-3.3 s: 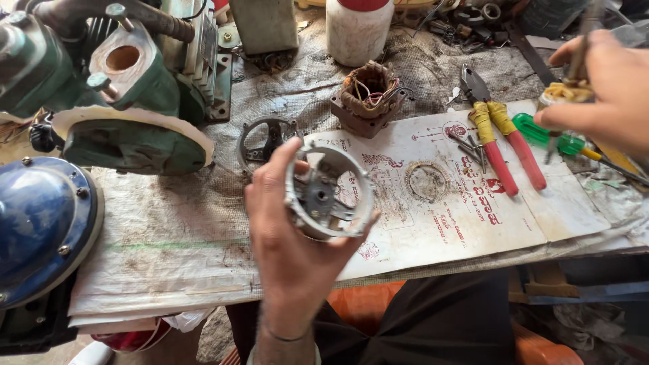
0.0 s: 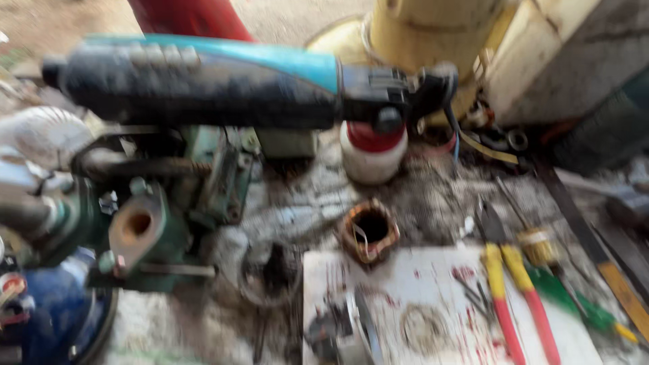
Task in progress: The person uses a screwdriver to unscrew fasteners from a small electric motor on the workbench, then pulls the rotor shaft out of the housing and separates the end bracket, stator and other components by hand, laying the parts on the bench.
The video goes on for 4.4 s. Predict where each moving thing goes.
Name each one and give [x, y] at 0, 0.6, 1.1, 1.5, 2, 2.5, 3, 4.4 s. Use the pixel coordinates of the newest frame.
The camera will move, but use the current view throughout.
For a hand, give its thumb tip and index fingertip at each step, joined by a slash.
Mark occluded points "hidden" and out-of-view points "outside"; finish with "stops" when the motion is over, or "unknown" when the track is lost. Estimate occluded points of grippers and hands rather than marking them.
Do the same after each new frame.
grey metal motor end housing: [345, 330] [345, 330] [358, 339] [358, 338] [358, 343] [354, 362] outside outside
black bearing retainer plate: hidden hidden hidden hidden [359, 338] [344, 364] [354, 364] outside
left hand: [277, 334]/[239, 332] outside/[344, 313] [368, 351]/[345, 297] [366, 348]/[349, 304] outside/[352, 300] outside/[345, 294] outside/[352, 321] outside/[351, 306]
right hand: outside/[459, 357] outside/[411, 346] outside/[368, 340] outside/[365, 345] outside/[380, 336] outside/[391, 337] outside/[407, 303] outside/[449, 323]

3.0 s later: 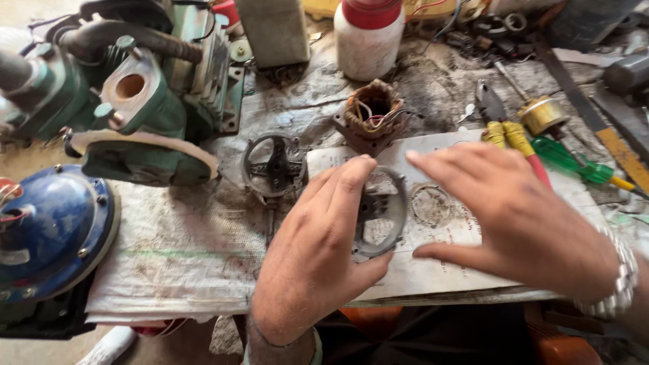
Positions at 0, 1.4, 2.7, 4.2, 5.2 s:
grey metal motor end housing: [377, 211] [387, 210] [385, 219] [411, 227] [410, 229]
green-handled screwdriver: [575, 165] [575, 165] hidden [535, 195] [535, 193]
black bearing retainer plate: [368, 207] [375, 211] [374, 221] [398, 227] [398, 228]
left hand: [387, 251]/[365, 158] [415, 257]/[362, 157] [414, 264]/[359, 169] [432, 277]/[384, 181] [428, 278]/[386, 180]
right hand: [419, 251]/[415, 155] [461, 245]/[456, 176] unknown

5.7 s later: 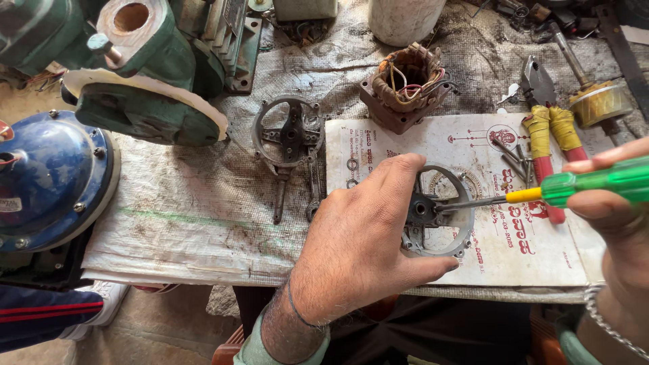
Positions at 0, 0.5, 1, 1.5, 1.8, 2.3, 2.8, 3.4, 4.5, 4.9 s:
green-handled screwdriver: [568, 189] [570, 188] [587, 177] [593, 168] [583, 162] [584, 163] [593, 166] [589, 165] [589, 187] [576, 180]
left hand: [448, 266]/[413, 157] [448, 265]/[412, 159] [444, 262]/[410, 157] [446, 262]/[409, 154] [449, 262]/[409, 155] [448, 261]/[409, 155] [446, 263]/[406, 156] [447, 264]/[409, 154] [461, 262]/[430, 172] [462, 264]/[421, 190]
right hand: [576, 190]/[578, 169] [571, 191]/[590, 157] [569, 186]/outside [570, 182]/outside [568, 180]/outside [564, 177]/outside [561, 179]/outside [585, 174]/outside [606, 204]/[576, 218] [580, 188]/[617, 150]

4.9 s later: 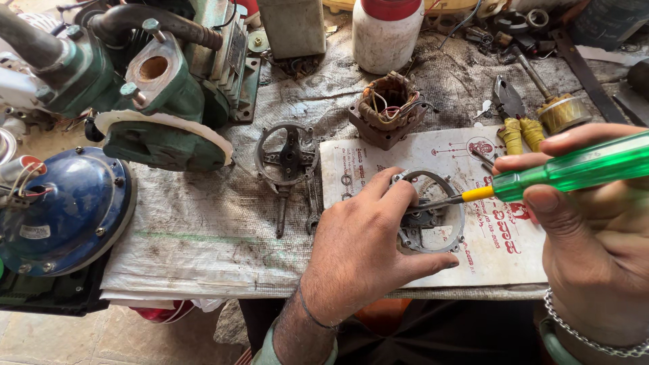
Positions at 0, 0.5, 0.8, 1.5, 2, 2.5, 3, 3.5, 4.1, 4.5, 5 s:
green-handled screwdriver: [535, 180] [535, 202] [537, 188] [539, 198] [540, 197] [547, 192] [545, 204] [581, 199] [458, 232] [452, 233] [451, 237]
left hand: [451, 266]/[408, 200] [460, 268]/[408, 163] [459, 270]/[408, 165] [456, 268]/[408, 165] [456, 268]/[406, 164] [455, 267]/[406, 166] [456, 268]/[406, 165] [455, 267]/[407, 165] [459, 276]/[428, 156] stops
right hand: [538, 186]/[565, 153] [532, 202]/[547, 174] [541, 201]/[557, 158] [527, 198]/[551, 170] [539, 209]/[571, 164] [550, 201]/[584, 152] [539, 211]/[574, 162] [569, 214]/[592, 183] [437, 238]/[438, 209] [440, 244]/[433, 211] [436, 244]/[430, 210]

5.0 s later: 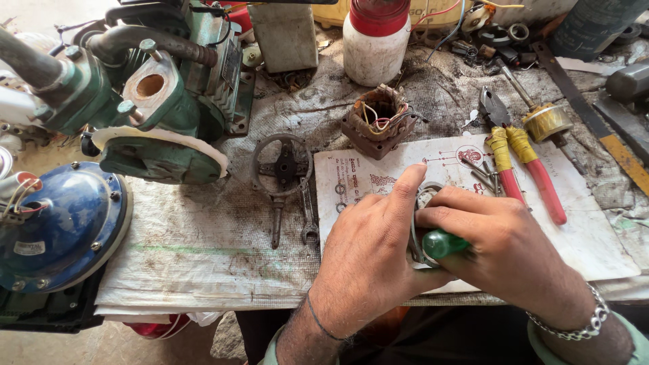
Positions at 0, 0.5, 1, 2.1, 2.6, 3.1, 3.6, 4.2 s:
grey metal motor end housing: [421, 225] [421, 225] [419, 222] [415, 222] [402, 216] [413, 222] stops
green-handled screwdriver: [443, 244] [443, 239] [447, 230] [454, 226] [467, 197] [444, 233] stops
black bearing retainer plate: hidden hidden [410, 219] [413, 220] [441, 180] [433, 191] stops
left hand: [454, 279]/[415, 163] [456, 277]/[413, 160] [448, 271]/[400, 159] [446, 268]/[398, 156] [435, 269]/[376, 152] [439, 271]/[394, 156] stops
right hand: [430, 251]/[423, 218] [432, 251]/[423, 221] [437, 241]/[419, 199] [426, 239]/[421, 197] [437, 197]/[454, 162] [424, 235]/[428, 214] [428, 239]/[426, 208] [433, 243]/[428, 213]

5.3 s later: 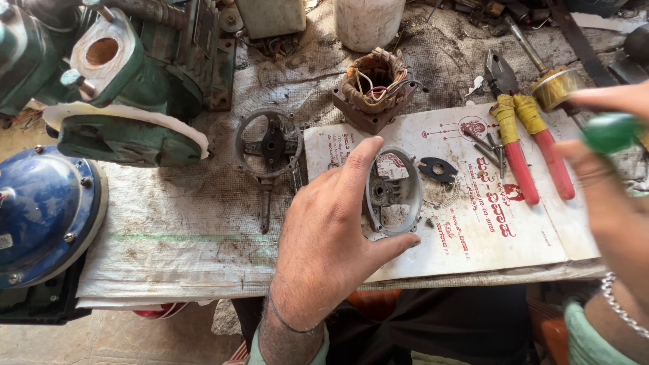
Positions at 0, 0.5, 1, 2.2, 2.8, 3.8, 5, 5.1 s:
grey metal motor end housing: [391, 191] [392, 190] [401, 190] [409, 210] [362, 179] [350, 166] [344, 158] [345, 157]
green-handled screwdriver: [608, 133] [540, 130] [460, 159] [460, 159] [460, 159] [460, 159] [468, 137] [473, 140]
round felt washer: [380, 192] [381, 191] [389, 188] [409, 202] [431, 214] [426, 197] [421, 193] hidden
small metal bushing: [379, 192] [380, 190] [388, 188] hidden hidden [390, 174] stops
left hand: [413, 245]/[375, 136] [418, 244]/[374, 135] [419, 249]/[389, 134] [422, 260]/[407, 152] [390, 229]/[349, 127] [363, 223]/[361, 125] [359, 210]/[362, 119] [364, 211]/[356, 118]
right hand: [555, 146]/[570, 118] [533, 148]/[557, 128] [446, 206]/[455, 164] [415, 226]/[419, 188] [432, 216]/[443, 200] [426, 207]/[428, 183] [420, 203]/[424, 168] [400, 224]/[398, 184]

